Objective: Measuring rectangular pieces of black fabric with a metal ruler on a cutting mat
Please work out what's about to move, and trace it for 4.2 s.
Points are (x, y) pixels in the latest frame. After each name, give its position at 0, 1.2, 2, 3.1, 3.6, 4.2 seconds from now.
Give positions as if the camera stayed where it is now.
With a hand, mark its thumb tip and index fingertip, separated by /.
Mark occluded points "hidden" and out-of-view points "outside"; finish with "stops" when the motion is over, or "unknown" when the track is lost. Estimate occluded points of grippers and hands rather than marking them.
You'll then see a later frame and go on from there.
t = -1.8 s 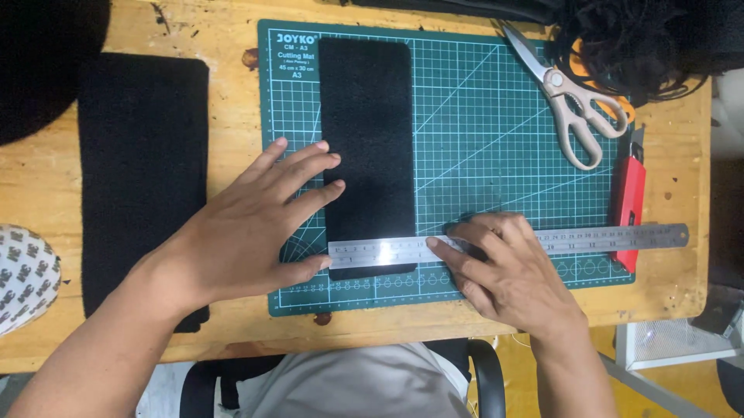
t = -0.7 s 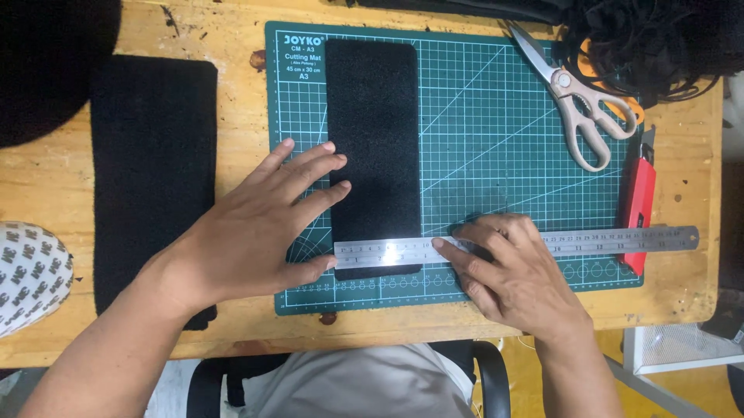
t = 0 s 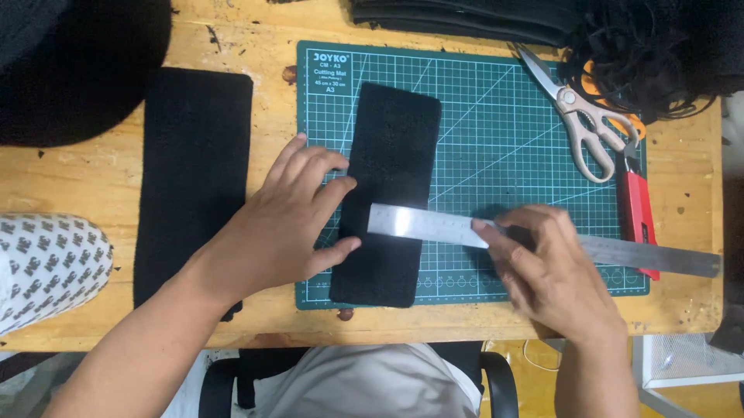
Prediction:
metal ruler: (544, 242) (524, 195) (526, 196) (555, 164) (565, 148) (578, 155)
left hand: (359, 244)/(352, 185) (369, 252)/(354, 185) (368, 253)/(353, 186) (364, 243)/(366, 189) (367, 250)/(346, 214) (363, 246)/(350, 196)
right hand: (498, 256)/(482, 225) (471, 207)/(444, 179) (476, 209)/(448, 181) (506, 159)/(491, 133) (524, 151)/(506, 128) (498, 160)/(501, 145)

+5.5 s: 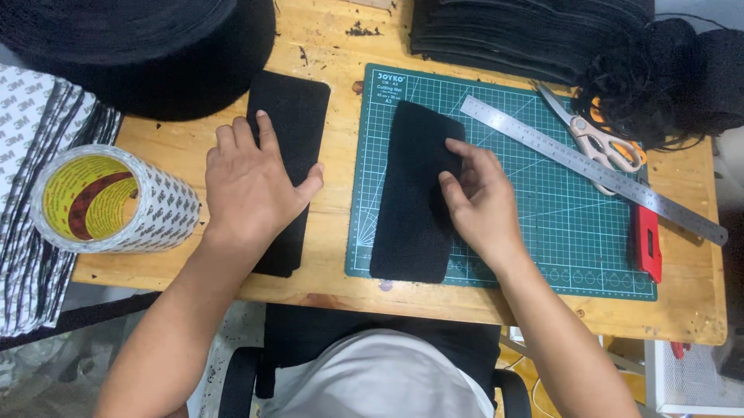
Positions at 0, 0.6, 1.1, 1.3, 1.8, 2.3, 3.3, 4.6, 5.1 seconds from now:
black fabric rectangle: (418, 193) (328, 170) (275, 184) (273, 178) (274, 172) (267, 175) (271, 172) (280, 154) (280, 154)
left hand: (319, 167)/(257, 112) (301, 228)/(301, 216) (232, 245)/(216, 216) (234, 237)/(214, 212) (235, 236)/(219, 217) (253, 245)/(228, 223) (303, 238)/(261, 201) outside outside
right hand: (444, 176)/(447, 143) (366, 158)/(373, 89) (321, 125)/(311, 86) (313, 110)/(300, 87) (313, 87)/(300, 71) (314, 103)/(302, 89) (304, 85)/(295, 77) outside outside

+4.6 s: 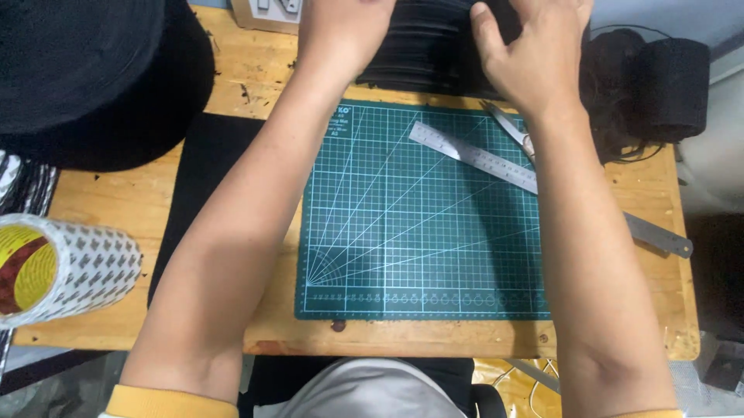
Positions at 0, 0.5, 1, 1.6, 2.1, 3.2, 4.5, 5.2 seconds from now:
metal ruler: (546, 187) (546, 187) (546, 187) (546, 187) (546, 187) (544, 192) (531, 214) (520, 208)
black fabric rectangle: hidden hidden (462, 36) (480, 71) (416, 218) (393, 247) (392, 262) (390, 263)
left hand: outside/(367, 20) outside/(398, 11) outside/(431, 5) (433, 101)/(434, 66) (386, 315)/(338, 349) (401, 255)/(401, 202) (404, 279)/(394, 212) (401, 284)/(395, 218)
right hand: (480, 8)/(494, 10) (474, 15)/(487, 9) outside/(542, 10) (560, 24)/outside (435, 169)/(460, 111) (495, 185)/(493, 165) (474, 219)/(452, 189) (461, 216)/(440, 187)

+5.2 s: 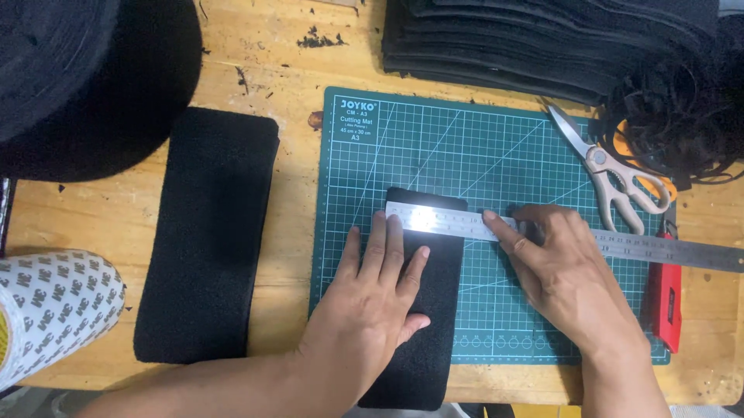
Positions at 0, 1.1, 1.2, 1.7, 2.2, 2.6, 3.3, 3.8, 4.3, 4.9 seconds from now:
metal ruler: (574, 239) (568, 236) (569, 235) (567, 233) (563, 236) (559, 234) (569, 233) stops

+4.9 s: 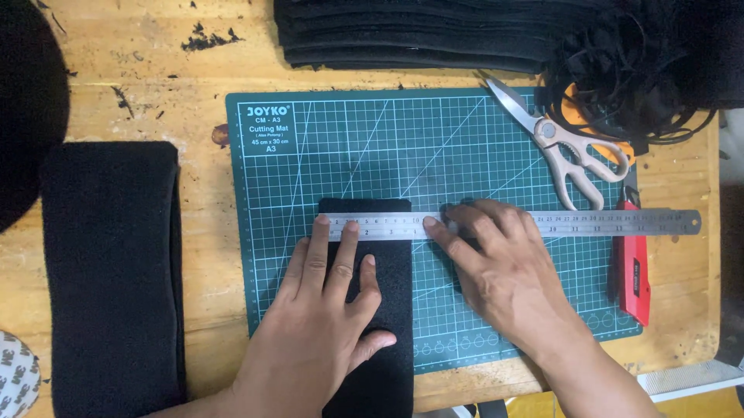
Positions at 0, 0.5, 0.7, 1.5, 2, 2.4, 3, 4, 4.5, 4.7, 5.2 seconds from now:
metal ruler: (510, 224) (511, 224) (511, 226) (531, 220) (587, 238) (577, 308) (528, 323) (510, 322) stops
black fabric rectangle: (367, 315) (367, 315) (367, 315) (356, 269) (354, 251) (352, 233) (358, 219) stops
left hand: (396, 341)/(370, 268) (396, 339)/(372, 264) (394, 340)/(371, 263) (368, 279)/(354, 233) (358, 338)/(358, 275) (360, 379)/(336, 318) (367, 414)/(316, 342) (365, 411)/(321, 339) (369, 407)/(321, 338) stops
right hand: (453, 244)/(430, 223) (446, 246)/(428, 223) (444, 249)/(429, 224) (496, 215)/(485, 197) (537, 219)/(522, 208) (514, 290)/(487, 277) (472, 322)/(422, 303) (456, 325)/(416, 305) (445, 327)/(416, 308) stops

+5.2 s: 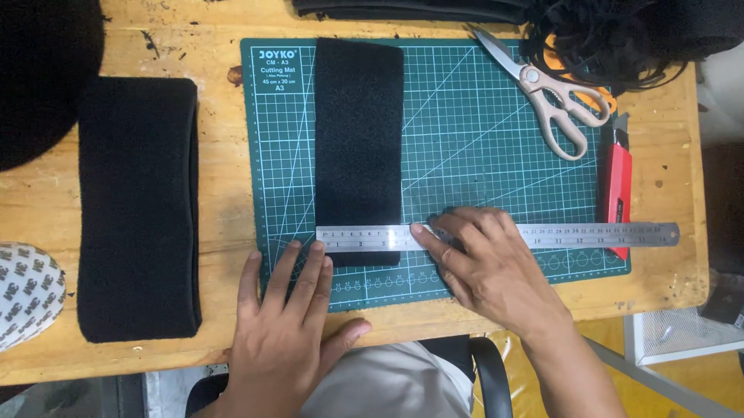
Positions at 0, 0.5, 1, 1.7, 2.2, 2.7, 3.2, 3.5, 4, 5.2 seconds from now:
metal ruler: (498, 237) (494, 237) (493, 238) (491, 239) (491, 237) (494, 237) (496, 238) (495, 239) (508, 215) (561, 133)
black fabric rectangle: (359, 152) (359, 152) (359, 152) (359, 152) (359, 152) (359, 152) (359, 152) (359, 152) (359, 152) (346, 192)
red utility knife: (617, 193) (617, 191) (614, 192) (614, 192) (614, 192) (614, 192) (614, 192) (614, 192) (607, 195) (615, 211)
left hand: (375, 326)/(328, 261) (373, 323)/(327, 262) (372, 325)/(327, 262) (367, 323)/(326, 263) (367, 320)/(327, 263) (368, 319)/(329, 263) (368, 319)/(329, 262) (366, 319)/(328, 262) (360, 313)/(329, 276) (332, 313)/(337, 303)
right hand: (437, 256)/(413, 227) (438, 257)/(412, 230) (437, 257)/(412, 232) (438, 258)/(411, 233) (436, 261)/(409, 232) (436, 257)/(410, 230) (439, 256)/(411, 232) (438, 254)/(411, 231) (448, 213)/(432, 185) (507, 118)/(512, 88)

